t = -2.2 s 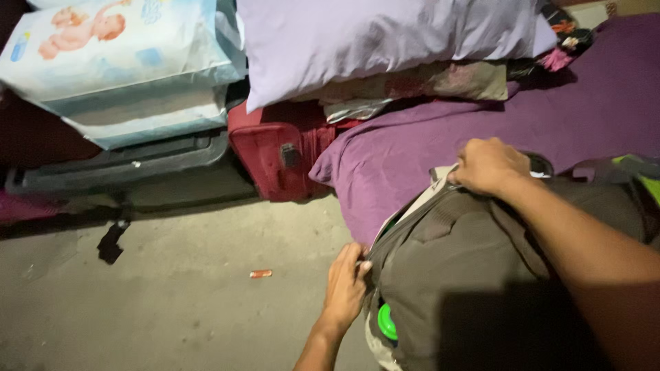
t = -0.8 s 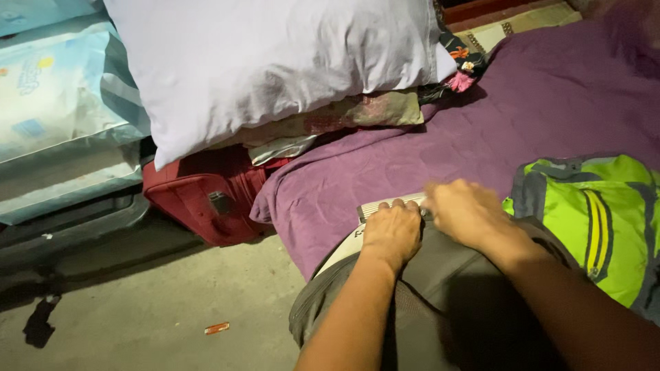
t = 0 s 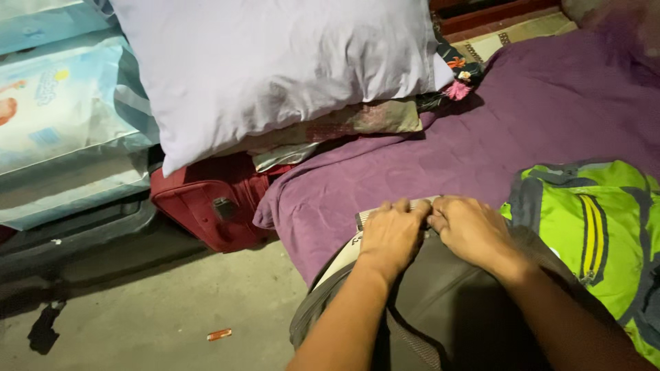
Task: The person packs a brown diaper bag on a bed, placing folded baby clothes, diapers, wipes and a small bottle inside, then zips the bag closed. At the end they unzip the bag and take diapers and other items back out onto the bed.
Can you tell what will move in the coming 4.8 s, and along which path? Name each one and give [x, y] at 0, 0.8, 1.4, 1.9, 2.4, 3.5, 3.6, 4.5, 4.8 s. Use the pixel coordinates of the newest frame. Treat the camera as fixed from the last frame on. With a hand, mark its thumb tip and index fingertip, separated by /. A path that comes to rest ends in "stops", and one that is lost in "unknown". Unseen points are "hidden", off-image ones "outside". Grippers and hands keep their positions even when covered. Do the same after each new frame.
brown diaper bag: [438, 294] [442, 293] [422, 327] outside hidden hidden outside outside hidden
lime green and gray backpack: [590, 235] [590, 235] [590, 235] [590, 235] [590, 235] [590, 235] [590, 235] [590, 235] [638, 321]
left hand: [418, 226]/[421, 213] [415, 240]/[423, 222] outside/[358, 369] outside unknown
right hand: [433, 218]/[438, 215] [487, 203]/[497, 211] [506, 358]/[514, 356] outside unknown

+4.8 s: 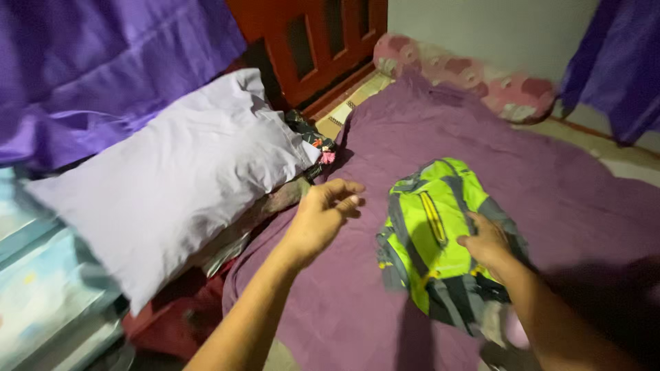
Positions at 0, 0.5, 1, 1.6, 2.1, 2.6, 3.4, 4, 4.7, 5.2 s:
lime green and gray backpack: [445, 242] [459, 250] [384, 249] [381, 251] [280, 179] [179, 94] [161, 155] [145, 165] stops
left hand: [358, 199]/[364, 191] [319, 199]/[325, 199] [318, 193]/[321, 193] [263, 243]/[267, 243] [160, 180]/[132, 169] [89, 140]/[99, 143] [94, 199]/[98, 197] outside unknown
right hand: [458, 239]/[469, 212] [454, 270]/[468, 270] [380, 278]/[378, 262] [375, 245]/[382, 247] [346, 171]/[351, 153] [193, 12]/outside [155, 176]/[146, 165] [27, 157]/[11, 143] outside outside

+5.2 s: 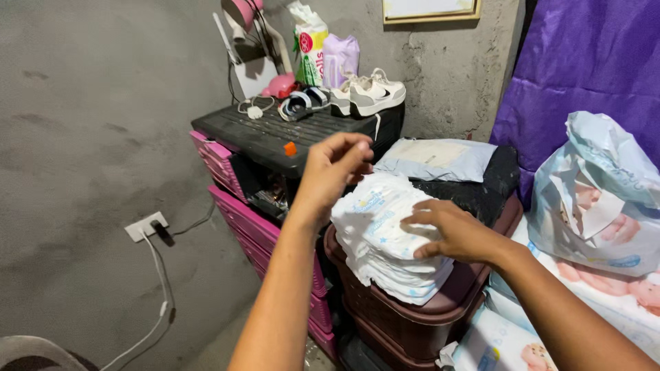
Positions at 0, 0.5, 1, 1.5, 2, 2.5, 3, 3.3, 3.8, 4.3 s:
white diaper with blue print: [387, 211] [380, 123] [335, 147] [320, 185] [315, 211] hidden hidden hidden hidden hidden
white diaper with blue print: hidden [357, 218] [357, 218] [381, 208] [373, 174] [345, 157] outside outside outside outside
left hand: [365, 145]/[370, 141] [337, 150]/[355, 170] [316, 157]/[315, 150] [292, 188]/[297, 188] [281, 204]/[294, 198] [330, 183]/[345, 171] [603, 257]/[585, 232] outside outside outside
right hand: [418, 260]/[401, 220] [434, 124]/[426, 113] [408, 205]/[387, 173] [382, 230]/[392, 228] [421, 170]/[426, 177] [363, 220]/[365, 196] outside outside outside outside

